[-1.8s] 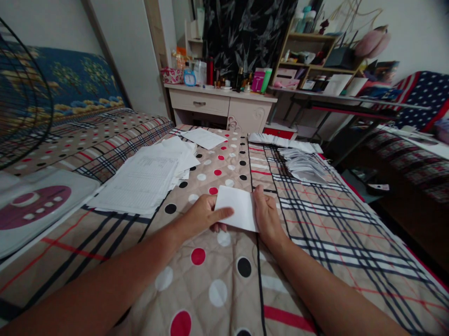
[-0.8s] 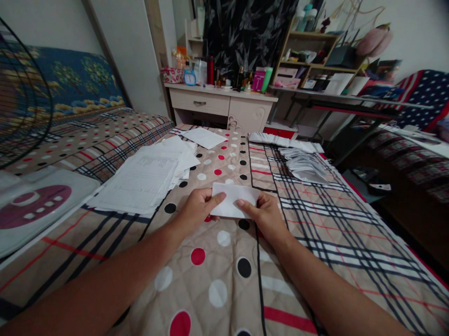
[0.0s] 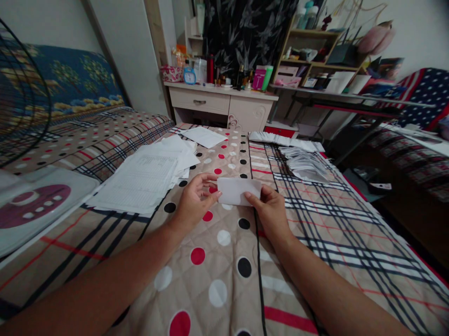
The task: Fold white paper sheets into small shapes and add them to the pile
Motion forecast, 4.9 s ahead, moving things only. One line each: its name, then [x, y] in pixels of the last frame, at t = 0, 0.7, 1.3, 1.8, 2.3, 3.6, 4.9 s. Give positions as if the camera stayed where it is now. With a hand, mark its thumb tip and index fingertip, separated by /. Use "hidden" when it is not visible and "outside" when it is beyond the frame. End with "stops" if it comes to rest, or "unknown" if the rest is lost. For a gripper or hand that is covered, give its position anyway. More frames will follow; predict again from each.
folded white paper sheet: [238, 191] [237, 191] [233, 188] [234, 194] [239, 187] [231, 195] [229, 198]
left hand: [221, 192]/[216, 179] [221, 193]/[215, 183] [220, 196]/[223, 192] [208, 201]/[223, 200] [214, 202]/[231, 194] [224, 204]/[228, 206] [230, 227]/[232, 229]
right hand: [245, 192]/[246, 187] [245, 193]/[245, 187] [245, 198]/[244, 185] [266, 181]/[251, 182] [268, 181]/[261, 181] [250, 205]/[235, 199] [245, 210]/[244, 206]

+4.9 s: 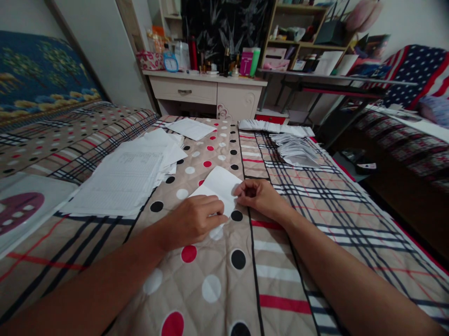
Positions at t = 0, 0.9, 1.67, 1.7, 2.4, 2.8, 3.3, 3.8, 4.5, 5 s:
left hand: [221, 220]/[224, 222] [218, 222]/[221, 222] [215, 201]/[210, 206] [216, 200]/[209, 207] [216, 199]/[205, 204] [216, 199]/[206, 203] [216, 197]/[206, 201] [214, 195]/[205, 201] stops
right hand: [237, 201]/[236, 198] [237, 204]/[236, 201] [236, 204]/[236, 201] [236, 203]/[236, 201] [237, 203]/[236, 202] [236, 204]/[236, 202] [237, 204]/[236, 202] [237, 203]/[236, 202] [237, 202]/[234, 203] [225, 205]/[233, 203]

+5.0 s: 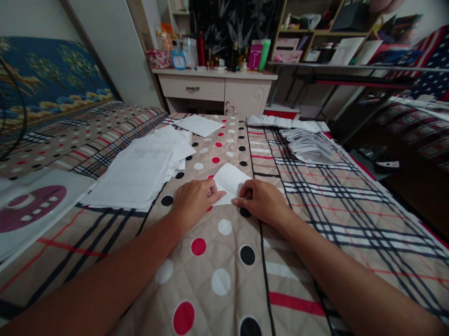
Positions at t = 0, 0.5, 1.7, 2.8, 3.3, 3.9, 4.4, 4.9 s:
folded white paper sheet: [229, 183] [230, 181] [235, 191] [228, 189] [226, 186] [223, 186] stops
left hand: [223, 193]/[211, 196] [224, 201]/[227, 201] [208, 187]/[214, 188] [220, 197]/[222, 199] [215, 219]/[224, 205] [218, 215]/[225, 209] [217, 216]/[225, 212] [220, 209]/[224, 207]
right hand: [234, 201]/[242, 200] [240, 200]/[243, 199] [250, 184]/[252, 168] [248, 204]/[233, 207] [237, 198]/[231, 200] [237, 188]/[242, 191] stops

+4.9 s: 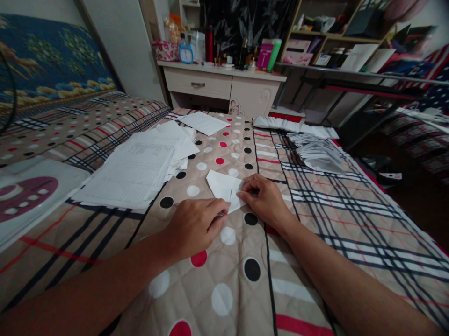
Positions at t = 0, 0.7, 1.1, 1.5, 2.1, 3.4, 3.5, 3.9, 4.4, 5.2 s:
folded white paper sheet: [227, 189] [226, 188] [228, 188] [228, 188] [233, 188] [235, 188] [235, 189] [237, 192] [234, 190] [230, 190]
left hand: [224, 216]/[228, 213] [226, 219]/[232, 215] [230, 207]/[229, 211] [230, 210]/[231, 208] [230, 210]/[237, 210] [230, 209]/[235, 207] [228, 208]/[235, 192] [226, 207]/[231, 194] [219, 178]/[221, 174] [226, 193]/[221, 173]
right hand: [241, 193]/[244, 196] [239, 193]/[243, 194] [240, 192]/[243, 192] [240, 193]/[243, 193] [249, 186]/[246, 182] [231, 219]/[236, 193] [227, 225]/[233, 197] [225, 225]/[227, 202] [225, 226]/[228, 202] [243, 205]/[244, 189]

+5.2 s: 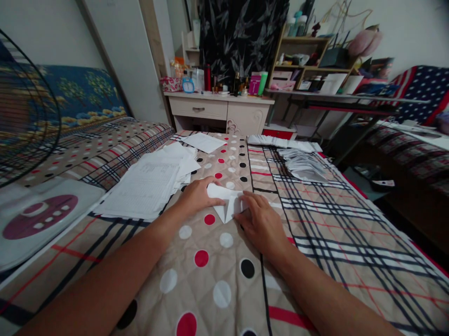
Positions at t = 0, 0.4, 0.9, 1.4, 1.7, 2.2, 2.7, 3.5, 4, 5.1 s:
folded white paper sheet: [228, 201] [229, 202] [230, 204] [231, 205] [230, 207] [231, 207] [230, 208] [231, 205] [234, 192] [241, 200]
left hand: [224, 203]/[219, 186] [224, 198]/[225, 189] [224, 207]/[227, 191] [226, 208]/[225, 196] [228, 204]/[227, 199] [220, 205]/[226, 208] [218, 211]/[221, 214] [226, 211]/[218, 184] [226, 191]/[218, 181] [236, 197]/[230, 192]
right hand: [239, 213]/[239, 199] [238, 203]/[243, 183] [235, 206]/[237, 189] [237, 205]/[237, 193] [239, 200]/[237, 196] [247, 203]/[238, 205] [250, 208]/[238, 208] [241, 206]/[247, 180] [249, 193]/[250, 184] [247, 194]/[250, 193]

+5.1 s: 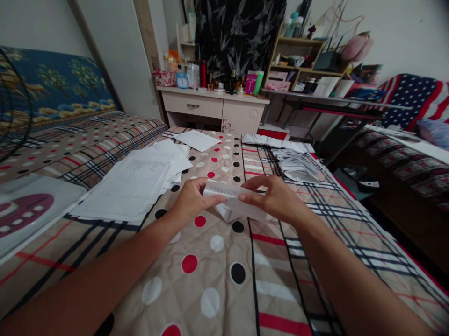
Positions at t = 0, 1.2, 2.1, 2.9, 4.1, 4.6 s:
folded white paper sheet: [233, 201] [219, 195] [223, 204] [228, 193] stops
left hand: [228, 198]/[221, 192] [221, 185]/[216, 183] [223, 188]/[218, 191] [207, 194]/[221, 195] [217, 196]/[213, 203] [217, 193]/[213, 200]
right hand: [239, 195]/[242, 193] [219, 211]/[222, 213] [221, 213]/[224, 210] [246, 193]/[239, 199] [242, 196]/[244, 203] [244, 197]/[248, 203]

